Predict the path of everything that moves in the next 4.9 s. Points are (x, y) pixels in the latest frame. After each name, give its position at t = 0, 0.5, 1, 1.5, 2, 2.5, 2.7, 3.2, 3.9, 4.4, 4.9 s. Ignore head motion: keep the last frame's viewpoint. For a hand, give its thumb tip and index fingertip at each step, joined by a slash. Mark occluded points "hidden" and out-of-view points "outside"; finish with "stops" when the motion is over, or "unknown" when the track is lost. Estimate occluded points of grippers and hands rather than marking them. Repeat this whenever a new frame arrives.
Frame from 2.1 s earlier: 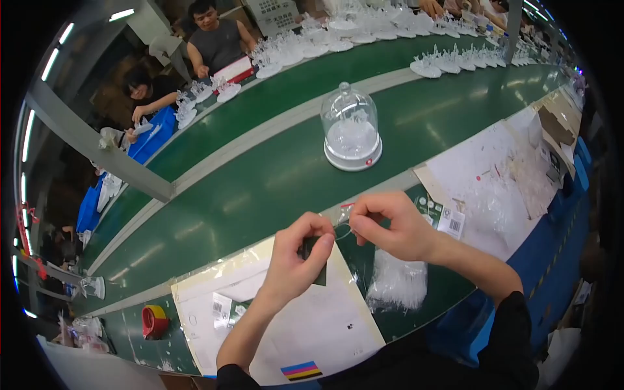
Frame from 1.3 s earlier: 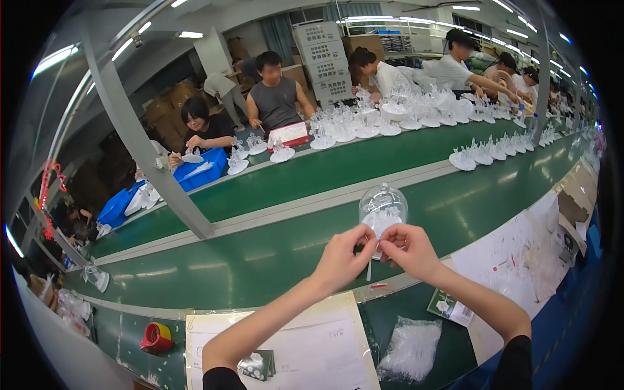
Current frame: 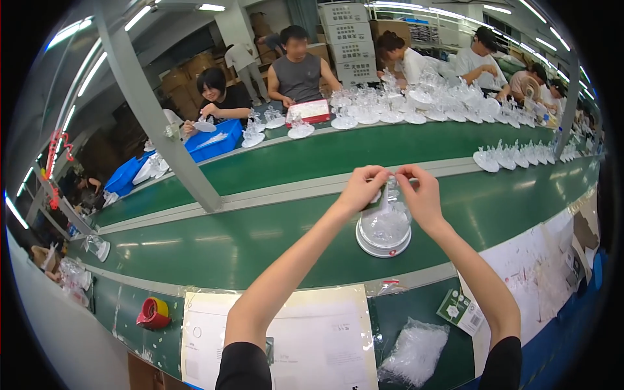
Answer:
green folded hang tag: (374, 198) (374, 201) (366, 207) (356, 209) (358, 216) (347, 219) (341, 220) (333, 221) (311, 216) (306, 224) (298, 225)
thin clear plastic loop fastener: (392, 174) (388, 177) (385, 180) (381, 181) (369, 185) (355, 189) (348, 190) (335, 194) (319, 197) (318, 194) (311, 188)
left hand: (388, 172)/(389, 178) (382, 176)/(386, 172) (369, 187)/(371, 179) (359, 191)/(363, 175) (372, 195)/(368, 186) (366, 195)/(362, 190) (361, 194)/(358, 190) (354, 195)/(350, 192) (341, 196)/(339, 191) (330, 202)/(329, 197) (318, 202)/(318, 196)
right hand: (400, 176)/(400, 174) (396, 185)/(396, 181) (386, 187)/(384, 182) (378, 189)/(378, 186) (375, 193)/(377, 191) (373, 192)/(373, 192) (369, 194)/(369, 191) (361, 194)/(362, 190) (349, 199)/(351, 192) (337, 204)/(340, 199) (325, 204)/(330, 200)

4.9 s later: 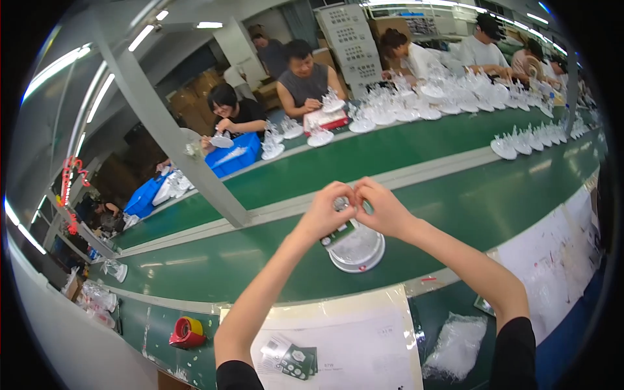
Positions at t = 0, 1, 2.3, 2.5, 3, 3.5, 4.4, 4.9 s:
green folded hang tag: (337, 234) (321, 240) (280, 246) stops
green folded hang tag: (287, 356) (287, 356) (287, 356) (287, 356) (287, 356) (289, 354) (384, 318) (373, 318)
thin clear plastic loop fastener: (353, 197) (340, 202) (274, 238) (274, 238) (274, 238) hidden hidden hidden
left hand: (351, 210)/(350, 203) (336, 213)/(334, 210) (343, 315)/(346, 306) (390, 346)/(396, 334) (356, 345)/(338, 322) (309, 355)/(292, 338) (384, 313)/(384, 304) (390, 320)/(387, 306)
right hand: (359, 210)/(363, 206) (349, 210)/(352, 205) (468, 305)/(467, 300) (466, 325)/(465, 318) (467, 358)/(466, 355) (428, 367)/(427, 365) (409, 312)/(407, 304) (390, 326)/(390, 300)

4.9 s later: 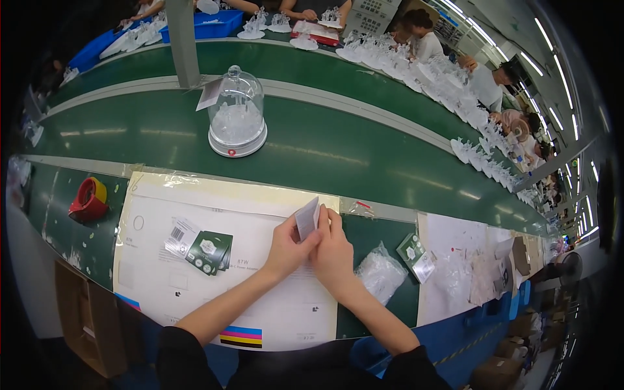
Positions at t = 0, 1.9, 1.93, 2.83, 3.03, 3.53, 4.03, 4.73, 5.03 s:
green folded hang tag: (307, 218) (325, 242) (333, 237) (315, 233) (317, 233) (320, 234) (318, 233) (312, 229) (318, 238)
thin clear plastic loop fastener: hidden hidden hidden hidden hidden hidden hidden (345, 218) (327, 220)
left hand: (318, 229)/(317, 214) (311, 242)/(313, 232) (309, 238)/(311, 230) (299, 227)/(300, 213) (302, 229)/(302, 214) (306, 230)/(308, 217) (307, 230)/(308, 217) (304, 226)/(302, 213) (308, 231)/(311, 220)
right hand: (314, 238)/(323, 208) (330, 241)/(330, 247) (336, 244)/(335, 249) (410, 296)/(411, 293) (372, 302)/(377, 298) (352, 279)/(356, 274) (346, 263)/(346, 261) (347, 228)/(344, 225) (334, 218)/(330, 211)

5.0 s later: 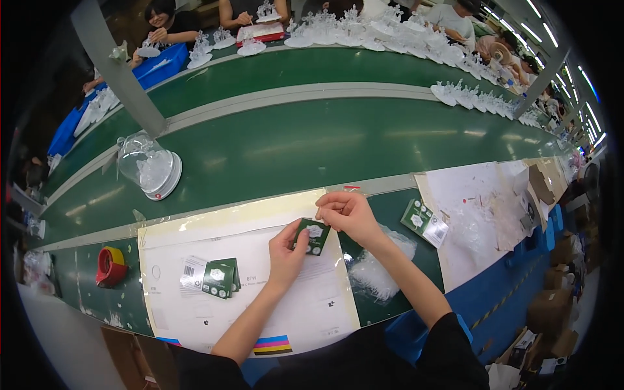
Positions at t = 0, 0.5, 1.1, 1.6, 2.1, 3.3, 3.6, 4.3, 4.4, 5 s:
green folded hang tag: (311, 237) (315, 243) (318, 246) (316, 243) (314, 247) (322, 248) (317, 250) (311, 250) (303, 252) hidden
thin clear plastic loop fastener: (317, 215) (310, 224) (312, 227) (312, 224) (309, 229) (307, 228) (304, 229) hidden hidden hidden
left hand: (305, 231)/(305, 219) (311, 237)/(309, 221) (315, 238)/(313, 224) (313, 236)/(312, 224) (313, 238)/(311, 224) (306, 235)/(306, 227) (303, 234)/(305, 229) (294, 235)/(295, 236) (290, 233)/(290, 234) (268, 226)/(270, 217)
right hand: (323, 212)/(318, 205) (316, 223)/(315, 221) (318, 228)/(318, 224) (318, 226)/(319, 221) (314, 230)/(315, 224) (315, 231)/(315, 228) (314, 231)/(313, 227) (309, 218)/(306, 218) (301, 226)/(299, 231) (297, 227)/(289, 226)

